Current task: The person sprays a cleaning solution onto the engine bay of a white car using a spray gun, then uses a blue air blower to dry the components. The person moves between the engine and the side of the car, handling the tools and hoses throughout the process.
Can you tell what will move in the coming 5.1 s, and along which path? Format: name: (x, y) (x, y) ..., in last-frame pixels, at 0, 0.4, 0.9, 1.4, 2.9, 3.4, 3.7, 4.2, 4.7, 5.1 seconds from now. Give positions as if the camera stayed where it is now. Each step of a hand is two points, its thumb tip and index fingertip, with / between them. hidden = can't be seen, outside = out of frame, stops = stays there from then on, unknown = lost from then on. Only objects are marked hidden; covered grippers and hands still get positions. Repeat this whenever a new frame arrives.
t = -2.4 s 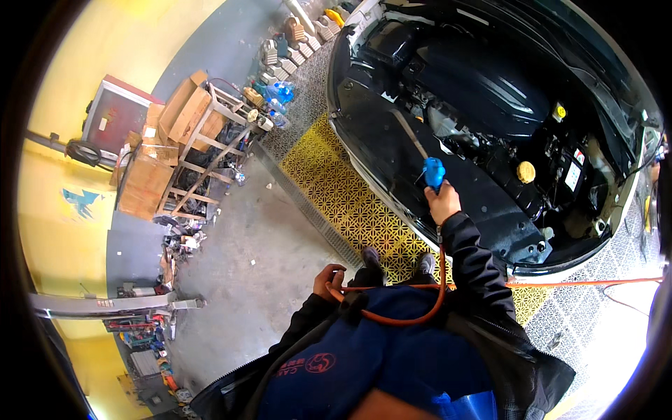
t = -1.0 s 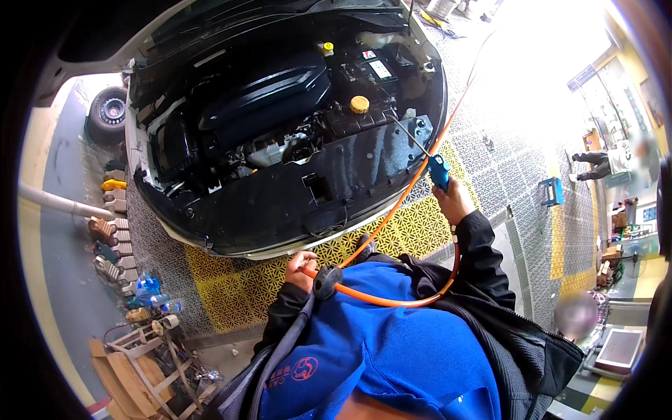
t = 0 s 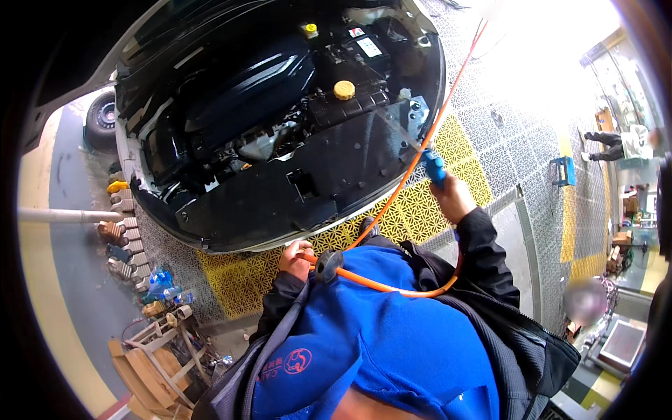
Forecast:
blue air blow gun with long metal nozzle: (434, 167) (421, 152) (367, 83) (323, 102) (325, 89) (289, 66) (250, 92) (233, 101) (325, 127) (340, 121)
orange air hose with black stopper: (399, 292) (403, 280) (398, 239) (380, 251) (341, 236) (314, 201) (311, 205) (303, 203) (338, 268) (356, 266)
left hand: (311, 251)/(311, 248) (313, 242)/(313, 240) (310, 252)/(310, 250) (289, 248)/(289, 246) (264, 244)/(266, 241) (256, 251)/(263, 252) (256, 257)/(264, 262) (254, 258)/(261, 259) (265, 243)/(268, 243) (266, 243)/(267, 240)
right hand: (432, 186)/(438, 182) (424, 170)/(433, 168) (366, 101)/(374, 99) (326, 117)/(335, 119) (326, 105)/(333, 98) (283, 81)/(288, 86) (253, 104)/(257, 106) (239, 112)/(244, 114) (331, 143)/(337, 150) (344, 141)/(352, 139)

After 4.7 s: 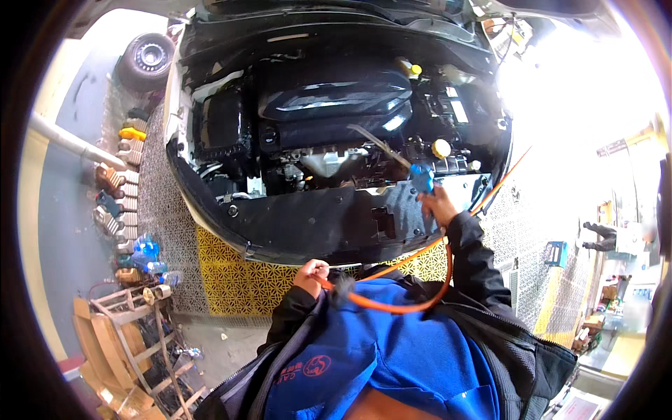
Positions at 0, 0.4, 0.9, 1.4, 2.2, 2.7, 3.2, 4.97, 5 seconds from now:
blue air blow gun with long metal nozzle: (421, 178) (435, 178) (356, 152) (337, 159) (271, 156) (261, 152) (294, 115) (244, 116) (243, 117)
orange air hose with black stopper: (399, 309) (417, 311) (397, 289) (384, 290) (359, 285) (352, 269) (360, 258) (310, 255) (311, 250)
left hand: (325, 267)/(327, 268) (334, 270)/(334, 267) (311, 303)/(311, 299) (293, 290)/(292, 283) (284, 303)/(283, 297) (285, 301)/(284, 296) (289, 294)/(288, 290) (259, 295)/(260, 291) (258, 295)/(259, 291)
right hand: (423, 195)/(423, 202) (434, 197)/(438, 197) (363, 166)/(370, 158) (345, 173)/(353, 162) (281, 172)/(288, 161) (273, 165)/(279, 157) (302, 130)/(310, 125) (243, 134)/(256, 128) (243, 132)/(256, 127)

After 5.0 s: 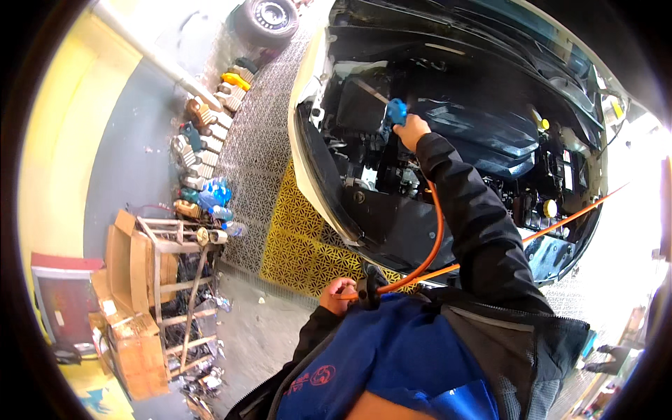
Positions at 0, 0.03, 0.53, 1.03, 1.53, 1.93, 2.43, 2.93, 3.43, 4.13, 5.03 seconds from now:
blue air blow gun with long metal nozzle: (397, 111) (394, 112) (454, 92) (382, 72) (401, 138) (419, 167) (416, 179) (432, 178) (458, 202) (523, 229) (571, 300)
orange air hose with black stopper: (423, 267) (426, 263) (424, 237) (410, 232) (452, 298) (461, 302) (451, 313) (447, 315) (451, 328) (474, 341) (514, 385)
left hand: (353, 288)/(354, 284) (352, 288)/(354, 284) (358, 284)/(361, 281) (349, 290)/(350, 283) (379, 287)/(379, 284) (384, 294)/(382, 291) (385, 294)/(385, 292) (387, 281)/(389, 279) (395, 279)/(394, 276) (420, 291)/(419, 286) (483, 309)/(480, 305)
right hand: (392, 128)/(404, 127) (392, 127)/(404, 126) (439, 104)/(446, 109) (379, 88)/(391, 90) (414, 156)/(422, 148) (432, 181)/(437, 172) (429, 189)/(434, 185) (445, 191)/(451, 184) (470, 218)/(473, 215) (524, 244)/(528, 245) (568, 317)/(572, 313)

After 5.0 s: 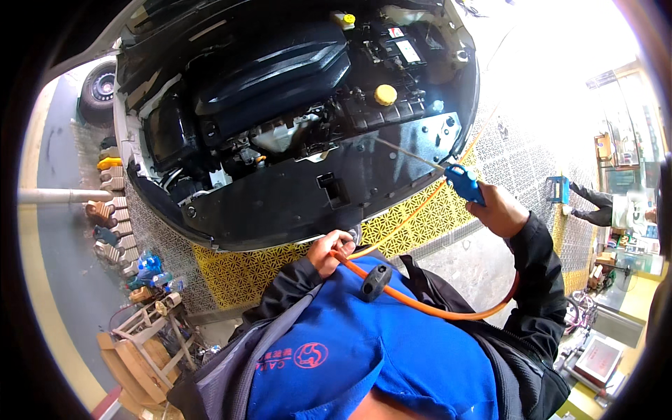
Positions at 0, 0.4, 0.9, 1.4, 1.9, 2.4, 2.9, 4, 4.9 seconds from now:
blue air blow gun with long metal nozzle: (463, 183) (469, 177) (504, 151) (509, 106) (495, 87) (485, 58) (447, 35) (284, 79) (264, 96)
orange air hose with black stopper: (441, 314) (430, 316) (465, 271) (520, 217) (527, 197) (514, 184) (500, 172) (402, 181) (402, 184)
left hand: (351, 247)/(351, 242) (355, 237)/(357, 234) (384, 218)/(383, 217) (443, 196)/(437, 195) (446, 199)/(441, 194) (434, 202)/(428, 194) (422, 208)/(410, 206) (406, 250)/(399, 246) (368, 240)/(370, 237)
right hand: (471, 205)/(477, 198) (472, 200)/(482, 198) (503, 167)/(512, 168) (513, 119)/(519, 115) (504, 101)/(508, 97) (492, 77)/(496, 73) (453, 49)/(457, 46) (294, 90)/(299, 90) (280, 103)/(282, 97)

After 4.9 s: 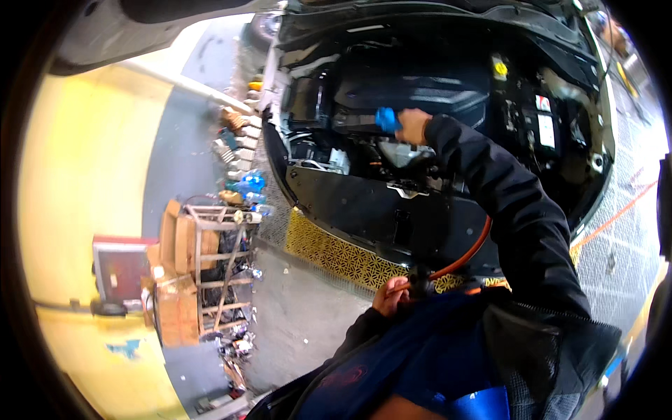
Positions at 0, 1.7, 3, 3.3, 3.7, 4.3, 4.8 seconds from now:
blue air blow gun with long metal nozzle: (386, 120) (574, 113) (578, 128) (548, 152) (518, 166) (507, 169) (353, 163)
orange air hose with black stopper: (457, 265) (494, 260) (558, 281) (550, 296) (538, 306) (541, 320) (471, 290)
left hand: (396, 288)/(403, 286) (424, 280)/(427, 280) (478, 310)/(477, 301) (475, 308)/(474, 301) (469, 316)/(467, 308) (456, 313)/(454, 306) (416, 309)/(420, 299)
right hand: (397, 132)/(404, 127) (569, 142)/(574, 141) (575, 146)/(576, 147) (552, 167)/(558, 168) (522, 183)/(528, 180) (523, 190)/(529, 173) (368, 176)/(376, 162)

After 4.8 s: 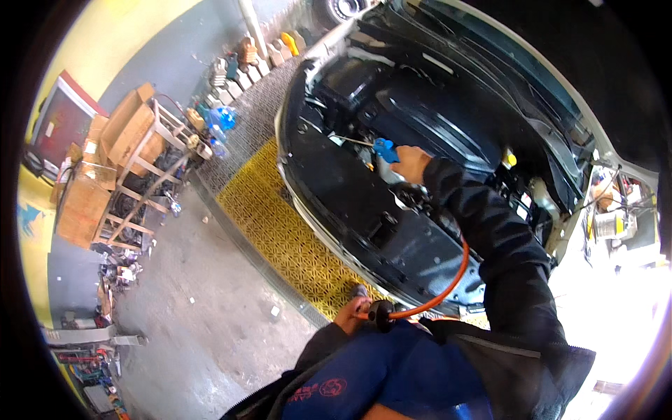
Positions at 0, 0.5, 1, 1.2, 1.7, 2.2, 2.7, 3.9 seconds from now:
blue air blow gun with long metal nozzle: (384, 150) (365, 136) (466, 195) (499, 231) (536, 302) (585, 326) (624, 333) (656, 263)
orange air hose with black stopper: (433, 302) (390, 270) (445, 323) (447, 351) (464, 388) (520, 397) (578, 343) (631, 249)
left hand: (367, 307)/(370, 300) (349, 306)/(356, 303) (386, 309)/(391, 300) (397, 310)/(401, 304) (434, 328)/(437, 322) (495, 354)/(497, 351) (541, 337)/(538, 336) (633, 248)/(629, 247)
right hand: (392, 167)/(402, 161) (378, 150)/(380, 147) (472, 212)/(475, 210) (502, 246)/(509, 244) (537, 313)/(540, 312) (577, 338)/(577, 338) (622, 329)/(619, 329) (654, 258)/(654, 258)

